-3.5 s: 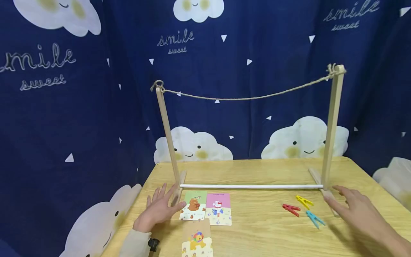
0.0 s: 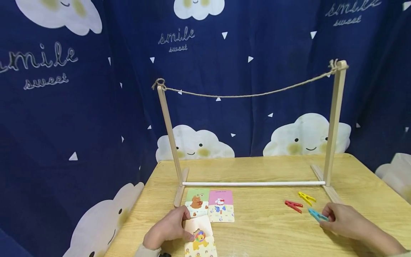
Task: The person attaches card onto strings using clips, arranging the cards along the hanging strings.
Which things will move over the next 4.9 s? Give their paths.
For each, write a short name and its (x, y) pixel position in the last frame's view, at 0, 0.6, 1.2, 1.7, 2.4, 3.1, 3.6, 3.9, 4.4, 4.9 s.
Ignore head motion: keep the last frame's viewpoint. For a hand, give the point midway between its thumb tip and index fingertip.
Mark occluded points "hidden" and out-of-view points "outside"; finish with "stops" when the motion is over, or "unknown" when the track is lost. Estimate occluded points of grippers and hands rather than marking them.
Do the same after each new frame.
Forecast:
tan card with lion: (200, 237) (200, 234) (197, 222) (192, 197) (191, 161) (190, 142) (190, 133) (190, 128) (192, 125) (190, 124)
blue clothespin: (317, 216) (317, 213) (308, 208) (303, 194) (281, 164) (261, 127) (245, 94) (233, 84) (216, 81) (209, 83)
left hand: (193, 228) (194, 221) (193, 207) (190, 184) (186, 152) (183, 131) (183, 123) (183, 118) (185, 115) (184, 114)
right hand: (323, 219) (323, 217) (314, 209) (307, 193) (282, 159) (263, 122) (250, 87) (239, 77) (223, 74) (214, 75)

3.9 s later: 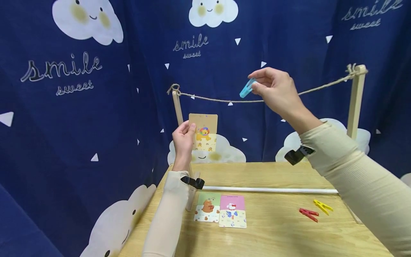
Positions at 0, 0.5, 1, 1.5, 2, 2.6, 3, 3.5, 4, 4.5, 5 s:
tan card with lion: (203, 132) (205, 129) (203, 128) (205, 127) (206, 126) (208, 126) (209, 125) (208, 125) (208, 125) (208, 126) (208, 129)
blue clothespin: (247, 89) (230, 86) (222, 88) (212, 91) (209, 96) (209, 103) (209, 103) (209, 103) (209, 103) (211, 106) (211, 106)
left hand: (197, 122) (198, 119) (197, 118) (199, 117) stops
right hand: (253, 82) (237, 80) (227, 80) (217, 83) (215, 89) (213, 96) (213, 96) (211, 96) (211, 95) (218, 93) (230, 97)

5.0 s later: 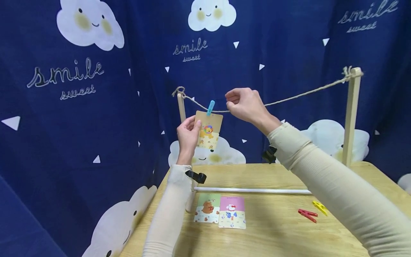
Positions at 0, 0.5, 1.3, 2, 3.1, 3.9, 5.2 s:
left hand: (201, 118) (202, 122) (204, 149) (214, 184) (212, 197) (212, 202) (213, 204)
right hand: (229, 100) (250, 112) (286, 144) (316, 172) (329, 204) (326, 209) (327, 211)

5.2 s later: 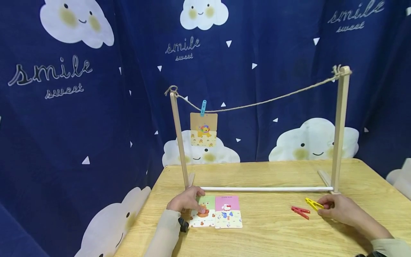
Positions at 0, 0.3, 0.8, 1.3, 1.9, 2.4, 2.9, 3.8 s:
left hand: (207, 203) (207, 204) (208, 204) (208, 204) (207, 203) (206, 202) (206, 198) (207, 194)

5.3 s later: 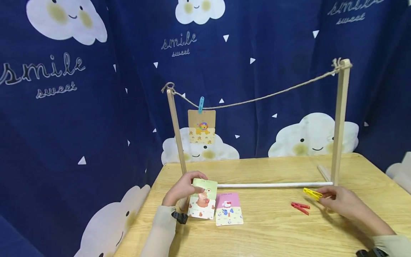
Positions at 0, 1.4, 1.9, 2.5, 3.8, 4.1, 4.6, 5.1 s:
green card with bear: (203, 199) (206, 192) (206, 192) (206, 192) (207, 186) (208, 185) (211, 178) (214, 174)
yellow clothespin: (313, 193) (313, 192) (312, 192) (313, 193) (313, 189) (312, 184) (312, 177) (309, 168)
left hand: (208, 185) (209, 179) (209, 180) (209, 180) (210, 177) (210, 175) (208, 172) (208, 168)
right hand: (318, 196) (319, 194) (319, 194) (318, 194) (320, 189) (318, 184) (318, 174) (314, 162)

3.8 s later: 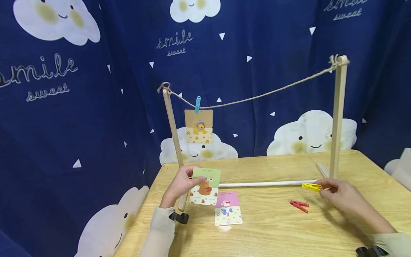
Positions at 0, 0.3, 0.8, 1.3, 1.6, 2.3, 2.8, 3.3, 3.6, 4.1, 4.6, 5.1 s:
green card with bear: (205, 186) (206, 185) (209, 179) (212, 174) (214, 169) (222, 163) (226, 160) (228, 154) (229, 150) (232, 145) (233, 138) (234, 135)
yellow clothespin: (311, 187) (311, 183) (310, 176) (307, 166) (303, 160) (293, 139) (285, 126) (277, 107) (270, 100) (258, 93) (249, 90) (243, 92)
left hand: (208, 177) (208, 175) (206, 172) (206, 168) (214, 161) (217, 155) (223, 152) (221, 148) (227, 143) (230, 135) (231, 130) (232, 125)
right hand: (319, 187) (317, 182) (316, 172) (312, 161) (309, 155) (299, 137) (290, 123) (284, 102) (276, 94) (265, 85) (255, 83) (250, 84)

